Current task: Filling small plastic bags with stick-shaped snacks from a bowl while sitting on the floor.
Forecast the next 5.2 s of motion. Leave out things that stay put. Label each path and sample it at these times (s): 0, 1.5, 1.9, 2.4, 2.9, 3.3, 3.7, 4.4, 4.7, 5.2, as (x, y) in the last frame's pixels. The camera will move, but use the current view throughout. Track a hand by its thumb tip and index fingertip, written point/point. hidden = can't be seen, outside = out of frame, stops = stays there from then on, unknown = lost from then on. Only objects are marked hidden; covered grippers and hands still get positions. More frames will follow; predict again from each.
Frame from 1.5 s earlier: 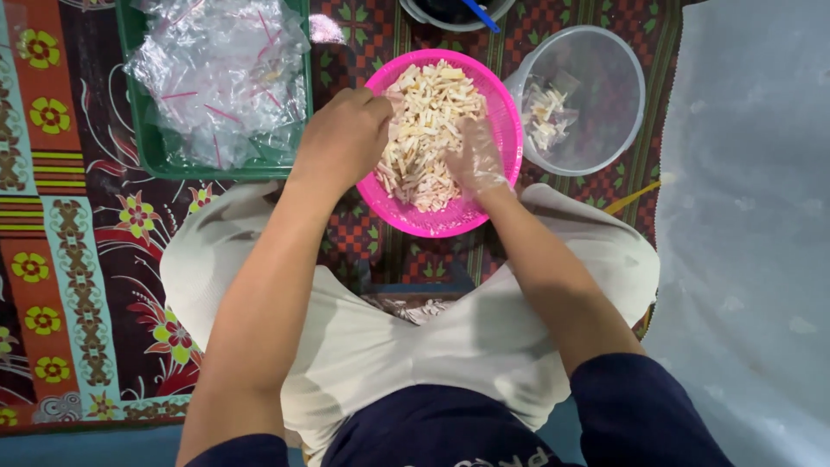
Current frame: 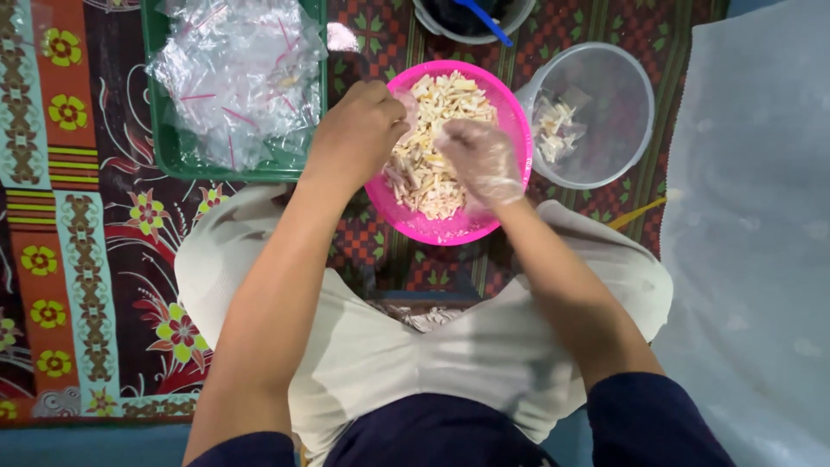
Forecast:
small clear zip bag: (406, 112) (412, 116) (429, 124) (442, 128) (445, 136) (442, 138) (447, 145) (460, 156) (456, 163) (589, 110)
left hand: (402, 124)/(402, 114) (408, 134)/(406, 124) (410, 133)/(409, 132) (423, 139)/(415, 140) (418, 147)/(425, 146) (424, 149)/(424, 148) (438, 151)/(435, 145) (450, 156)/(451, 145) (444, 161)/(446, 154) (395, 116)/(393, 98)
right hand: (442, 144)/(438, 131) (407, 171)/(415, 175) (458, 125)/(469, 98) (450, 132)/(456, 111) (455, 145)/(453, 138) (453, 142)/(447, 130) (441, 151)/(447, 120) (461, 162)/(468, 149) (466, 165)/(464, 158) (613, 118)/(623, 106)

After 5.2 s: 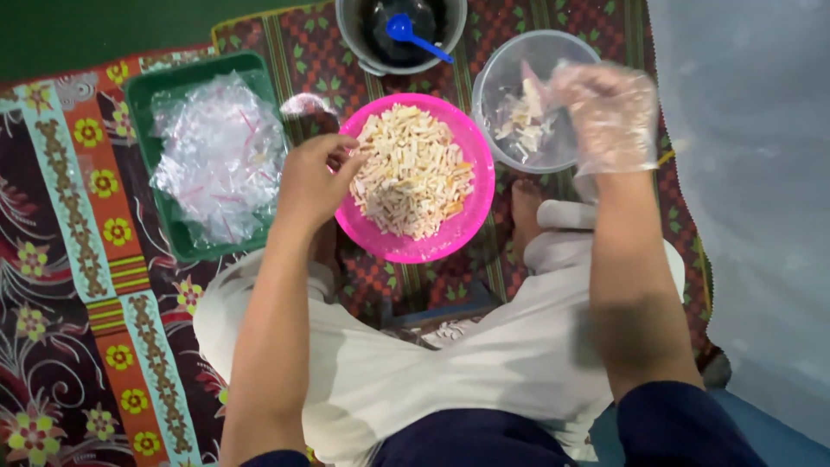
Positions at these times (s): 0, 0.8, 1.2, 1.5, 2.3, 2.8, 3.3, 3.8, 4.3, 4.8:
small clear zip bag: hidden hidden (214, 193) (215, 186) (406, 142) (420, 145) (424, 156) (435, 172) (426, 177) (425, 168)
left hand: (360, 162)/(355, 148) (240, 209)/(217, 202) (218, 204)/(209, 197) (191, 184)/(195, 185) (369, 128)/(372, 132) (408, 150)/(410, 146) (422, 174)/(418, 171) (414, 190)/(425, 187) (408, 175)/(411, 173) (412, 183)/(415, 181)
right hand: (563, 93)/(564, 80) (507, 107)/(514, 101) (498, 114)/(504, 106) (484, 119)/(489, 113) (446, 166)/(440, 147) (434, 166)/(432, 159) (436, 161)/(432, 150) (445, 175)/(451, 174) (433, 190)/(442, 164) (440, 166)/(452, 153)

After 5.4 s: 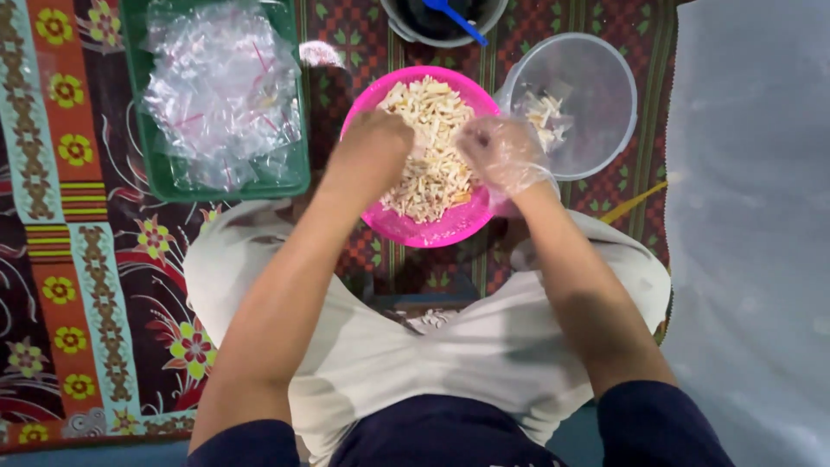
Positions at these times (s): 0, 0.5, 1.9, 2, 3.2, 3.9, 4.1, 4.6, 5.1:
small clear zip bag: (419, 140) (392, 109) (395, 102) (396, 102) (421, 119) (419, 115) (418, 117) (423, 122) (436, 124)
left hand: (401, 148)/(404, 149) (380, 109)/(377, 106) (386, 107)/(383, 104) (387, 105)/(384, 102) (397, 132)/(403, 126) (404, 117)/(406, 116) (402, 121)/(403, 118) (393, 126)/(396, 124) (409, 136)/(411, 139)
right hand: (465, 142)/(465, 134) (421, 157)/(448, 81) (460, 146)/(460, 146) (458, 141)/(450, 140) (439, 122)/(433, 117) (428, 166)/(433, 153) (429, 165)/(426, 156) (451, 126)/(449, 116) (454, 120)/(456, 108)

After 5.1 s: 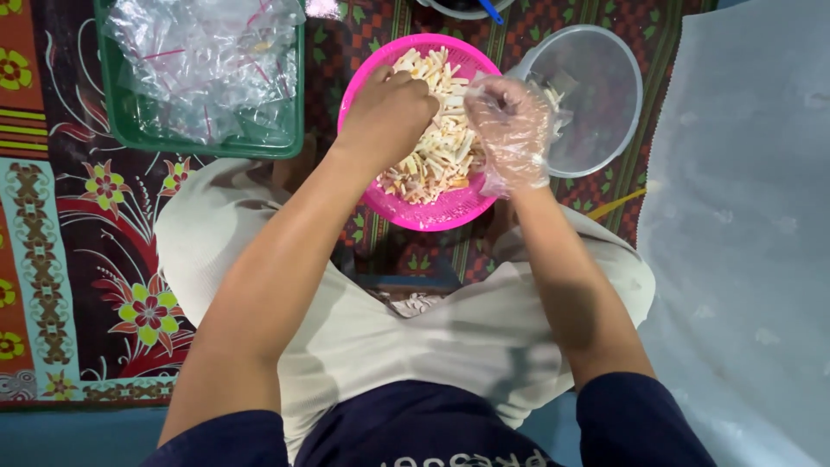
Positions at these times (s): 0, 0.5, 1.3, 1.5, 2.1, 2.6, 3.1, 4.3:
small clear zip bag: (451, 104) (453, 103) (450, 107) (450, 104) (449, 107) (457, 129) (523, 126) hidden
left hand: (418, 113)/(419, 116) (419, 109)/(421, 111) (425, 111)/(426, 112) (426, 116)/(426, 114) (435, 117)/(448, 96) (442, 124)/(443, 122) (431, 110)/(430, 83) (182, 101)/(172, 88)
right hand: (472, 103)/(477, 90) (470, 108)/(470, 99) (464, 110)/(464, 98) (467, 106)/(466, 95) (452, 121)/(455, 102) (473, 130)/(471, 120) (527, 134)/(529, 130) (578, 94)/(581, 80)

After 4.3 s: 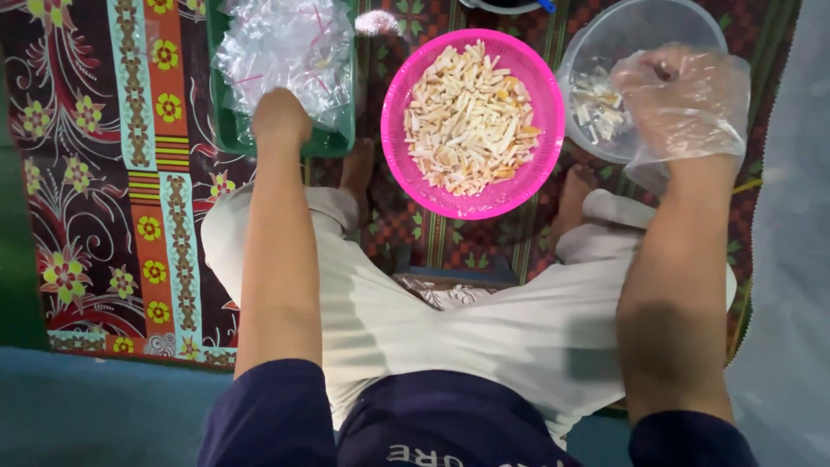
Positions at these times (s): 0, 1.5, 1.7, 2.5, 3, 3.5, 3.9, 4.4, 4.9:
small clear zip bag: hidden (517, 108) (520, 112) (519, 108) (517, 126) (517, 123) (509, 102) (518, 107) (479, 86)
left hand: (292, 126)/(287, 116) (498, 138)/(498, 79) (494, 122)/(489, 60) (508, 132)/(503, 129) (496, 125)/(504, 121) (501, 134)/(504, 130) (499, 106)/(495, 106) (489, 119)/(487, 116) (472, 91)/(468, 87)
right hand: (633, 77)/(640, 62) (556, 89)/(559, 81) (547, 98)/(547, 87) (530, 120)/(527, 108) (530, 127)/(531, 122) (540, 118)/(540, 99) (545, 113)/(556, 70) (543, 107)/(551, 66) (541, 154)/(557, 157)

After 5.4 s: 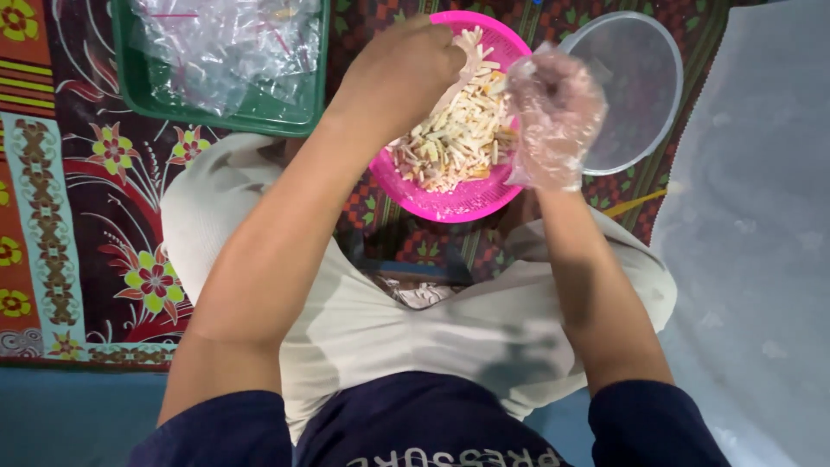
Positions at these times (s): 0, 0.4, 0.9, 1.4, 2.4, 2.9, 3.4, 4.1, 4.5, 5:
small clear zip bag: (459, 71) (486, 83) (463, 78) (460, 72) (452, 82) (448, 74) (448, 72) (479, 86) (466, 90) (479, 114)
left hand: (452, 72)/(450, 68) (464, 87)/(457, 87) (450, 78)/(448, 77) (439, 71)/(443, 71) (426, 73)/(421, 72) (429, 66)/(426, 71) (433, 67)/(431, 64) (447, 88)/(448, 92) (451, 96)/(444, 91) (463, 107)/(498, 74)
right hand: (516, 85)/(532, 64) (499, 92)/(502, 74) (454, 140)/(448, 131) (441, 141)/(442, 138) (501, 91)/(497, 86) (392, 151)/(394, 144) (405, 141)/(398, 139) (493, 80)/(495, 67) (470, 127)/(490, 95) (488, 115)/(490, 101)

